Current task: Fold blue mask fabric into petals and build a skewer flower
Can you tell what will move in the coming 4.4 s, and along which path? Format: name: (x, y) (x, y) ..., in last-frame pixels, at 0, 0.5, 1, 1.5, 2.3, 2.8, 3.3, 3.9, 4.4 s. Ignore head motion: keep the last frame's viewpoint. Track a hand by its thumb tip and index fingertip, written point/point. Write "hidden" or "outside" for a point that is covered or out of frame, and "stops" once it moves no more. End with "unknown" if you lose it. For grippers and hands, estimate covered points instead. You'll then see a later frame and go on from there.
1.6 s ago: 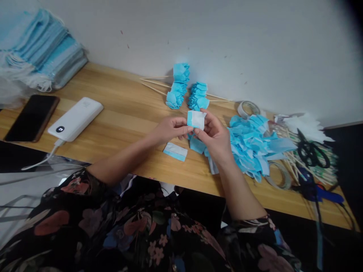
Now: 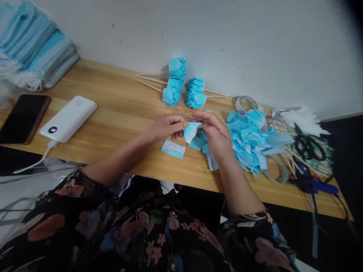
blue mask fabric piece: (192, 131) (192, 125) (191, 125) (190, 131) (188, 131) (185, 122) (187, 121) (184, 116) (187, 121)
left hand: (191, 125)/(184, 133) (190, 122)/(181, 130) (191, 125)/(184, 128) (191, 129)/(186, 132) (191, 124)/(185, 128) (185, 115)/(180, 121) (188, 119)/(183, 124) (186, 110)/(179, 118) (191, 117)/(183, 124)
right hand: (200, 123)/(192, 117) (188, 126)/(193, 107) (188, 126)/(189, 112) (190, 125)/(192, 125) (195, 127)/(185, 124) (194, 128)/(188, 122) (189, 126)/(189, 129) (195, 123)/(193, 115) (189, 127)/(187, 127)

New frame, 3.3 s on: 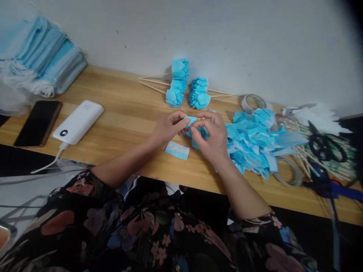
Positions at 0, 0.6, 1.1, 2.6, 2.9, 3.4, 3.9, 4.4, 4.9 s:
left hand: (191, 120)/(187, 125) (189, 111)/(182, 119) (195, 118)/(186, 125) (193, 126)/(191, 122) (193, 125)/(186, 130) (193, 121)/(191, 118) (193, 124)/(185, 129) (193, 125)/(190, 123) (194, 127)/(187, 126)
right hand: (192, 127)/(192, 130) (198, 124)/(196, 116) (193, 128)/(191, 128) (196, 124)/(198, 129) (197, 122)/(200, 128) (197, 123)/(199, 129) (197, 124)/(198, 129) stops

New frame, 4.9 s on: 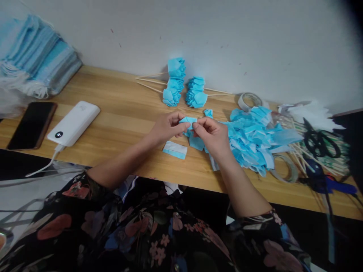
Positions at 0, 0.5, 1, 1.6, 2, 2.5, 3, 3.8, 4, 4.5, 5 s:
blue mask fabric piece: (188, 123) (183, 121) (183, 118) (183, 118) (186, 121) (184, 120) (184, 120) (189, 126) (189, 126) (203, 126) (202, 122)
thin white tape roll: (284, 167) (284, 167) (283, 170) (276, 162) (202, 168) (209, 169) (214, 177) (153, 204) hidden hidden hidden
left hand: (191, 126)/(185, 126) (186, 121)/(180, 124) (189, 120)/(180, 123) (184, 118)/(179, 120) (189, 123)/(180, 123) (187, 121)/(180, 123) (187, 122)/(180, 123) (192, 127)/(183, 128) (192, 125)/(183, 127) (206, 126)/(194, 130) (202, 121)/(193, 125)
right hand: (193, 125)/(194, 130) (211, 125)/(200, 108) (281, 178)/(276, 170) (271, 182)/(263, 175) (209, 184)/(205, 184) (227, 178)/(220, 183) (235, 193)/(227, 193) (163, 203)/(157, 201) (126, 195)/(122, 197) (121, 181)/(116, 183) (123, 201)/(119, 200)

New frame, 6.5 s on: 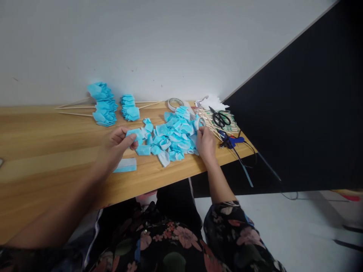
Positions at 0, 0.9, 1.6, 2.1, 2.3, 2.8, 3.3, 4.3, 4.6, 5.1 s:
long translucent plastic packet: (197, 123) (187, 106) stops
small bunch of wooden skewers: (214, 131) (214, 131) (214, 131) (214, 131) (214, 131) (214, 131) (214, 131) (214, 131) (214, 131) (205, 126)
right hand: (199, 131)/(198, 129) (205, 151)/(201, 152) (195, 119)/(188, 119) (191, 114)/(185, 113) (193, 114)/(186, 112) (200, 129)/(195, 123) (200, 121)/(197, 111) (222, 111)/(219, 108) (212, 122)/(213, 125) (203, 133)/(209, 130)

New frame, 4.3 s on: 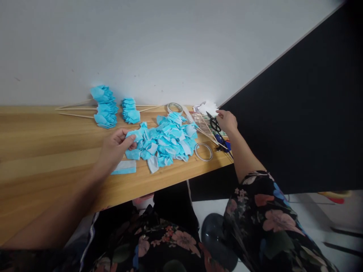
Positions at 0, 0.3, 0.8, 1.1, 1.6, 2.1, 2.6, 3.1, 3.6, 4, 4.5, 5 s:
blue mask fabric piece: (133, 137) (134, 138) (135, 138) (135, 137) (133, 137) (134, 137) (133, 137) (132, 135) (98, 114) (72, 105) (94, 113) (82, 112)
thin white tape roll: (203, 152) (203, 152) (203, 152) (203, 152) (203, 152) (203, 152) (203, 152) (203, 152) (167, 144) (111, 161) (109, 140) (95, 142)
small bunch of wooden skewers: (209, 136) (209, 136) (203, 131) (207, 129) stops
left hand: (135, 136)/(132, 140) (135, 137)/(132, 141) (136, 137)/(132, 141) (136, 138)/(132, 141) (135, 137)/(131, 140) (135, 137)/(131, 140) (134, 136)/(130, 140) (134, 135)/(130, 138) (98, 111)/(94, 118) (70, 102)/(67, 111) (100, 114)/(93, 118) (85, 113)/(81, 116)
right hand: (219, 116)/(216, 114) (209, 127)/(210, 129) (201, 137)/(206, 134) (209, 132)/(207, 128) (205, 127)/(207, 123) (191, 120)/(187, 114) (184, 121)/(174, 118) (201, 159)/(198, 158) (170, 161)/(172, 161) (114, 174)/(124, 169) (105, 147)/(118, 142) (90, 148)/(93, 150)

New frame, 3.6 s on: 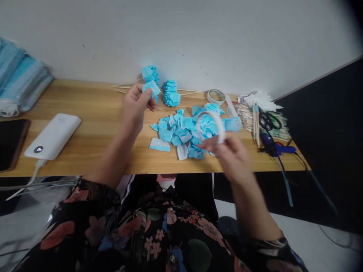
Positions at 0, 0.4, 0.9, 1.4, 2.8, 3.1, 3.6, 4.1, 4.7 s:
blue mask fabric piece: (151, 90) (133, 80) (148, 89) (139, 86) (143, 92) (132, 85) (144, 95) (133, 86) (140, 89)
thin white tape roll: (210, 129) (152, 137) (156, 116) (146, 116) (149, 115) (145, 110) (150, 117) (145, 109) (147, 114)
left hand: (151, 87)/(146, 94) (131, 76)/(128, 85) (151, 91)/(146, 93) (141, 88)/(138, 91) (146, 89)/(141, 98) (134, 78)/(128, 102) (150, 94)/(144, 100) (134, 81)/(128, 101) (143, 84)/(137, 98)
right hand: (215, 146)/(215, 147) (154, 147)/(162, 146) (158, 119)/(163, 119) (144, 118)/(142, 123) (151, 116)/(148, 115) (155, 117)/(149, 109) (151, 115)/(153, 118) (153, 115)/(150, 110) (149, 117)/(153, 123)

